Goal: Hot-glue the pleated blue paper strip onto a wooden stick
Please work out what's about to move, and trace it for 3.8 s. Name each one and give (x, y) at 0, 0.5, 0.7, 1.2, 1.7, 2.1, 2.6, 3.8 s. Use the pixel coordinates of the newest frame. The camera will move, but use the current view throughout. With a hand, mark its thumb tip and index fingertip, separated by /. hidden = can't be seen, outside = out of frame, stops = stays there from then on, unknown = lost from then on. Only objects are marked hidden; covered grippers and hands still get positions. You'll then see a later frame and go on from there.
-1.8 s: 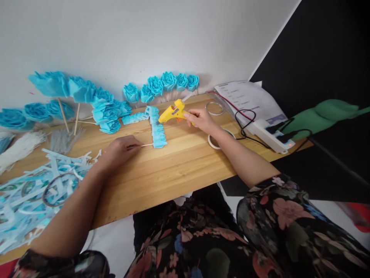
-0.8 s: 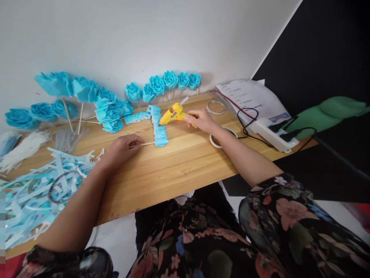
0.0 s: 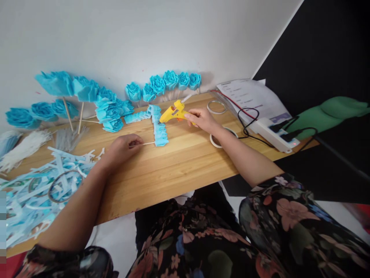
right hand: (182, 115)/(189, 125) (185, 110)/(190, 122) (186, 110)/(193, 125) (188, 107)/(192, 124) (188, 107)/(192, 124) (186, 108)/(192, 125) stops

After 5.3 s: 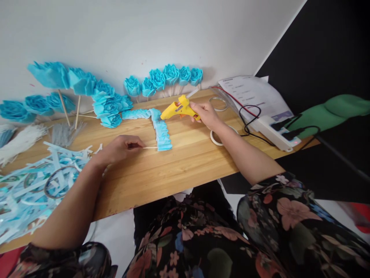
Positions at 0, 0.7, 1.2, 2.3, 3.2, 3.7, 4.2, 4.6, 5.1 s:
right hand: (188, 101)/(191, 120) (186, 104)/(191, 121) (187, 102)/(191, 121) (187, 101)/(191, 119) (191, 92)/(193, 113) (187, 100)/(190, 118) (187, 97)/(191, 116) (189, 94)/(193, 113) (186, 100)/(190, 116)

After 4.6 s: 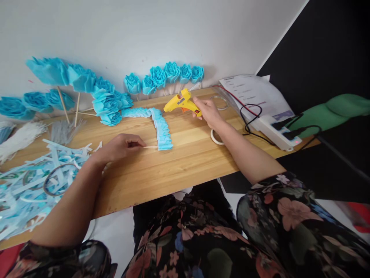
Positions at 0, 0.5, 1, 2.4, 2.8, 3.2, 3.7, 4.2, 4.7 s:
yellow hot glue gun: (182, 102) (179, 105) (182, 101) (176, 109) (182, 97) (180, 104) stops
right hand: (190, 92)/(194, 111) (187, 98)/(190, 115) (188, 95)/(193, 112) (184, 102)/(188, 116) (191, 91)/(194, 110) (187, 95)/(192, 113) (186, 98)/(191, 115) stops

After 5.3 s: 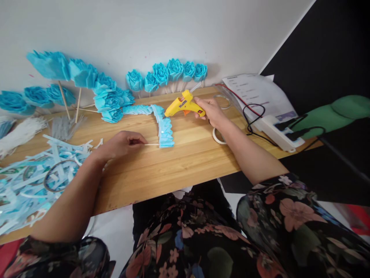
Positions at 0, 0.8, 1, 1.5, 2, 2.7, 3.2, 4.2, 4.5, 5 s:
yellow hot glue gun: (183, 103) (182, 109) (182, 110) (185, 106) (184, 108) (186, 105) (185, 111) (181, 115) (180, 113) (185, 112)
right hand: (189, 93)/(195, 110) (187, 99)/(194, 114) (187, 101)/(194, 116) (191, 94)/(195, 113) (191, 96)/(196, 112) (192, 94)/(197, 113) (189, 98)/(196, 115) (186, 103)/(193, 119) (187, 100)/(192, 118) (189, 98)/(195, 114)

